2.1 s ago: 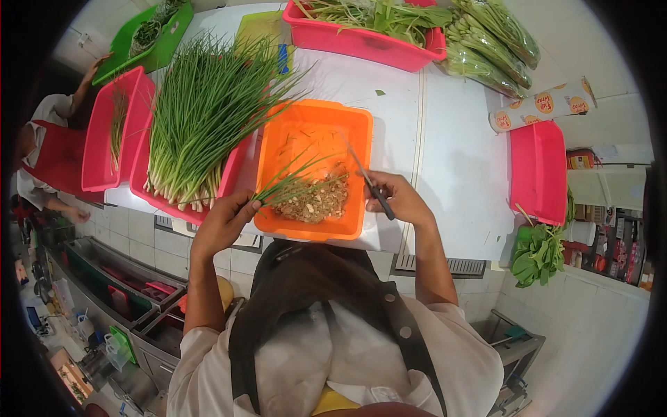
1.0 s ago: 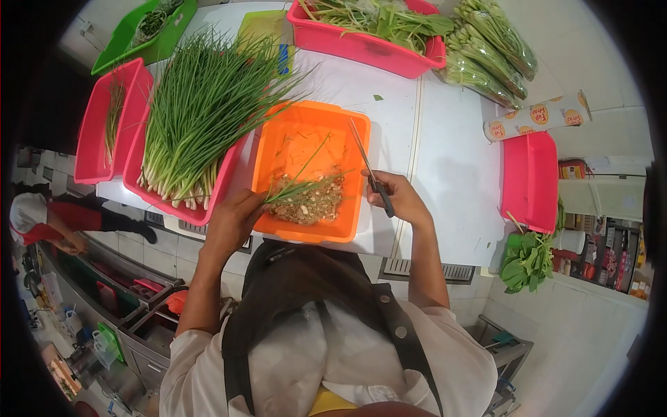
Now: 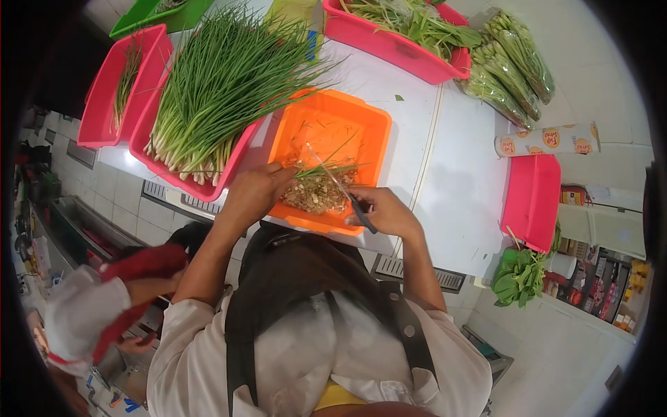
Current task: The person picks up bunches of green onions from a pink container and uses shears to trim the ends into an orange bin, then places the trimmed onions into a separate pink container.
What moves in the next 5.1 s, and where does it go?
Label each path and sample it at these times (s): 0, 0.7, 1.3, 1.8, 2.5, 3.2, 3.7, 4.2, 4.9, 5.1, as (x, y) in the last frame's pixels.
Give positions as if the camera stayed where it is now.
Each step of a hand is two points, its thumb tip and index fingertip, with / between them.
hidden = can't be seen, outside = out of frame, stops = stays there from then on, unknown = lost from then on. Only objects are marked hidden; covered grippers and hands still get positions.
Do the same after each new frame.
black-handled scissors: (345, 192) (372, 174) (380, 173) (377, 172) (365, 173) (362, 176) (356, 170) stops
green onion stalk: (303, 174) (287, 144) (290, 151) (286, 150) (104, 107) (110, 95) hidden hidden hidden hidden
green onion stalk: hidden hidden hidden hidden hidden hidden (149, 89) (239, 101) (260, 98) (238, 99)
left hand: (292, 184)/(291, 174) (281, 158)/(280, 170) (282, 164)/(281, 174) (278, 165)/(277, 177) (106, 127)/(117, 136) (185, 142)/(182, 134) (138, 128)/(140, 121) (234, 123)/(238, 87) (294, 89)/(282, 77) (256, 65)/(248, 82)
right hand: (345, 223)/(342, 194) (358, 201)/(360, 172) (371, 197)/(365, 170) (367, 199)/(363, 169) (350, 190)/(354, 174) (345, 194)/(351, 177) (340, 190)/(344, 171) (342, 191)/(343, 171) (342, 195)/(344, 173) (343, 196)/(344, 174)

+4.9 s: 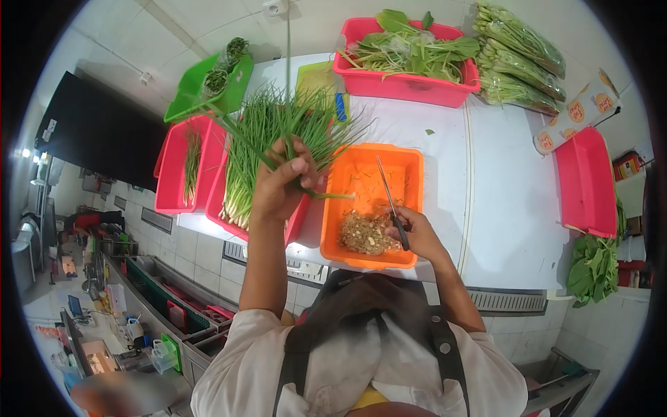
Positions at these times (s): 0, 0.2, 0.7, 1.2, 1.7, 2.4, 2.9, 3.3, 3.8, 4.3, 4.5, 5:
black-handled scissors: (393, 208) (393, 208) (390, 204) (396, 214) (398, 221) (430, 202) (423, 199) (424, 198) (411, 213) (403, 229) (396, 228) (394, 234)
green onion stalk: (283, 169) (269, 172) (313, 204) (327, 210) (342, 205) (355, 223) (345, 226) (343, 227) (338, 223) stops
left hand: (303, 158)/(296, 151) (273, 149)/(274, 159) (312, 189)/(313, 215) (329, 193)/(336, 211) (358, 201)/(358, 219) (358, 242)/(349, 256) (345, 246)/(338, 260) (342, 247)/(335, 261) (341, 241)/(334, 252) stops
right hand: (384, 231)/(385, 213) (385, 233)/(384, 213) (385, 235)/(374, 207) (389, 239)/(385, 218) (396, 251)/(397, 217) (421, 224)/(418, 203) (417, 217)/(413, 205) (414, 218)/(414, 205) (405, 237)/(403, 220) (401, 258)/(400, 232) (397, 258)/(398, 232) (393, 256)/(399, 246)

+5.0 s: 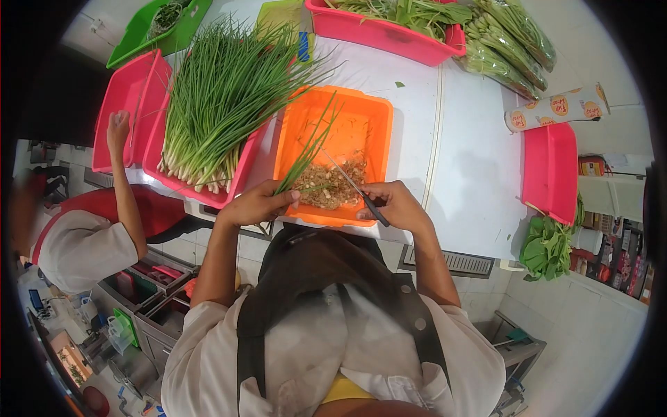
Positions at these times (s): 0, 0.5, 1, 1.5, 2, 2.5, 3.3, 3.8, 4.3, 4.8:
black-handled scissors: (359, 190) (359, 185) (373, 188) (369, 186) (358, 195) (355, 197) (358, 195) (354, 193) (380, 174) (360, 179)
green onion stalk: (293, 173) (294, 173) (288, 172) (278, 163) (293, 162) (300, 154) (305, 153) (306, 153) (150, 121) (100, 97)
left hand: (299, 193)/(293, 209) (299, 194)/(293, 209) (294, 191)/(290, 205) (292, 163)/(302, 173) (310, 167)/(317, 173) (312, 161)/(312, 161) (313, 162)/(313, 167) (312, 164)/(313, 169) (145, 118)/(152, 100) (108, 71)/(106, 72)
right hand: (357, 214)/(362, 204) (358, 214)/(355, 196) (370, 216)/(365, 199) (363, 213)/(360, 194) (353, 220)/(356, 197) (352, 220)/(353, 198) (352, 221)/(350, 204) (351, 221)/(349, 204) (369, 194)/(370, 177) (346, 200)/(354, 183)

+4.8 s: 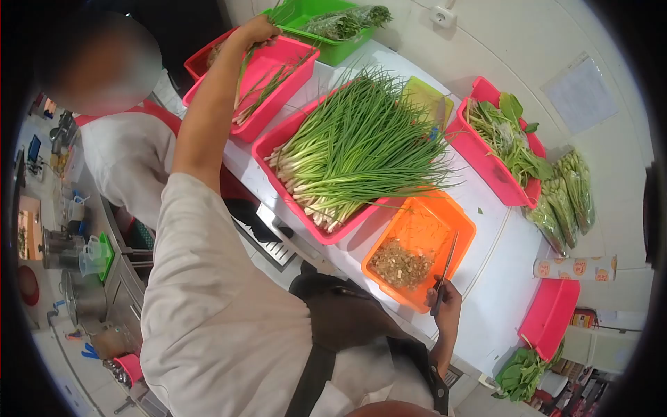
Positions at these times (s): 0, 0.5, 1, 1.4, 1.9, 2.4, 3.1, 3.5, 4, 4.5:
black-handled scissors: (443, 277) (442, 281) (453, 269) (437, 271) (437, 262) (439, 265) (455, 286) stops
green onion stalk: (253, 47) (263, 85) (263, 85) (263, 85) (263, 85) (263, 85) hidden hidden hidden hidden
bunch of green onions: hidden hidden hidden hidden hidden (367, 180) (367, 180) (364, 178) (300, 132) (308, 135)
left hand: (282, 32)/(276, 29) (377, 156)/(379, 143) (352, 195)/(355, 174) (350, 194)/(347, 183) (348, 192)/(342, 181) (325, 184)/(313, 171) (331, 200)/(329, 168) (336, 195)/(324, 155) (317, 162)/(315, 148) (318, 177)/(317, 161)
right hand: (428, 288)/(434, 278) (432, 281)/(446, 268) (436, 274)/(449, 263) (424, 282)/(443, 265) (427, 278)/(437, 264) (427, 273)/(447, 261) (445, 294)/(456, 298) (442, 290)/(450, 293) stops

